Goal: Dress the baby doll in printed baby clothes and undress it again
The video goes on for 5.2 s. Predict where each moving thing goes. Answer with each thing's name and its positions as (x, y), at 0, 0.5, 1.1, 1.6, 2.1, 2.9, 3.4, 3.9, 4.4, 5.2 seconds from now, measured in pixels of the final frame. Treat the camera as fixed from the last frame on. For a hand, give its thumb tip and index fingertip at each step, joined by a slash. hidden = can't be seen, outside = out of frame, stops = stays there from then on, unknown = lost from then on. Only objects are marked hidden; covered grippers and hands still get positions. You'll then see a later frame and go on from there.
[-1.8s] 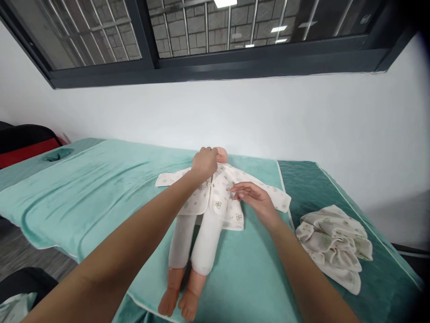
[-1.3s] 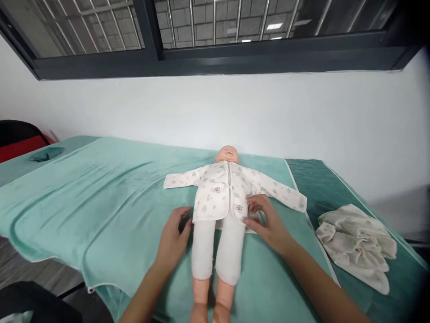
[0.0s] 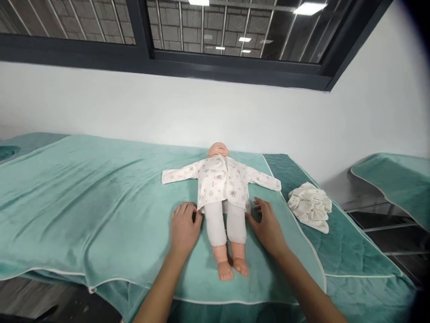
baby doll: (222, 196) (222, 196) (222, 196) (222, 196) (222, 196) (225, 187) stops
white printed baby shirt: (222, 180) (223, 181) (223, 181) (221, 181) (224, 181) (223, 170) (223, 170) (223, 172) (223, 172) (221, 168)
left hand: (197, 211)/(198, 213) (195, 212)/(196, 215) (192, 212)/(194, 212) (191, 213)/(192, 215) (193, 208)/(195, 206) (210, 166)/(209, 164) (198, 162)/(202, 162) (178, 163)/(177, 161) (172, 163)/(172, 160) (178, 165)/(180, 160)
right hand: (248, 211)/(253, 197) (256, 215)/(252, 206) (225, 160)/(229, 163) (223, 166)/(222, 162) (257, 220)/(258, 203) (243, 167)/(239, 163) (248, 167)/(248, 165) (267, 172)/(268, 167) (283, 174)/(288, 172) (237, 156)/(236, 155)

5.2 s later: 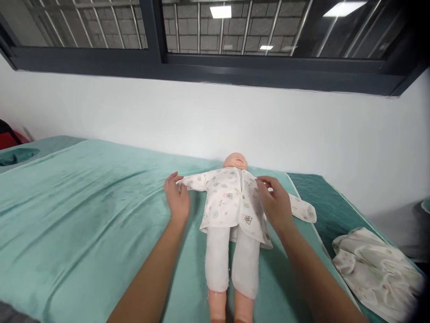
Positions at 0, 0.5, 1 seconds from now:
left hand: (181, 185)/(184, 179) (199, 189)/(202, 180) (200, 198)/(204, 181)
right hand: (259, 182)/(257, 180) (240, 169)/(240, 174) (252, 219)/(248, 200)

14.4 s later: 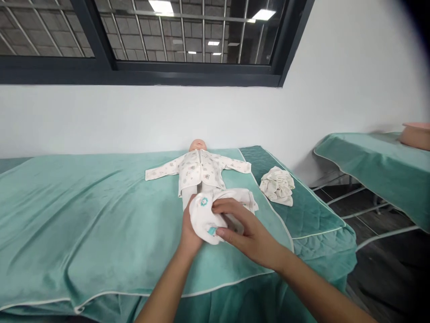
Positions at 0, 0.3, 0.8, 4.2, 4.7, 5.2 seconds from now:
cream baby garment with green prints: (277, 186) (277, 186) (277, 186) (277, 186) (270, 170) (225, 189)
white baby garment with teal prints: (215, 213) (221, 212) (232, 215) hidden hidden hidden
left hand: (209, 204)/(207, 203) (217, 210)/(213, 197) (224, 218)/(226, 200) unknown
right hand: (219, 232)/(214, 214) (231, 223)/(227, 201) (235, 217)/(242, 191) (274, 204)/(274, 190) (272, 167)/(268, 165) (237, 174)/(227, 168)

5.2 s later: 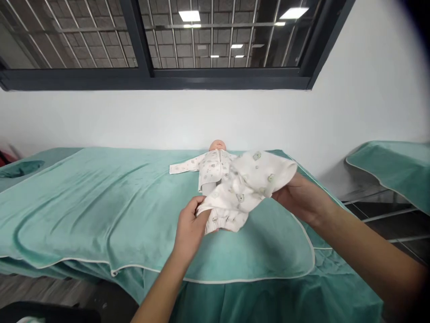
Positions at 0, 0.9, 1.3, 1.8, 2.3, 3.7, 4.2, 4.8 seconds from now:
cream baby garment with green prints: (243, 187) (239, 218) (240, 216) (243, 211) (243, 209) (230, 222) (224, 204) (220, 202)
left hand: (213, 207)/(211, 199) (247, 225)/(239, 205) (250, 225)/(242, 207) (251, 241)/(247, 211) (227, 226)/(231, 219) (226, 181)/(220, 179) (217, 154)/(209, 155) (217, 163)/(221, 161)
right hand: (262, 169)/(252, 164) (257, 198)/(254, 194) (260, 197)/(257, 194) (267, 190)/(264, 188) (275, 186)/(272, 183) (220, 192)/(219, 189) (227, 158)/(230, 161) (228, 190)/(219, 186)

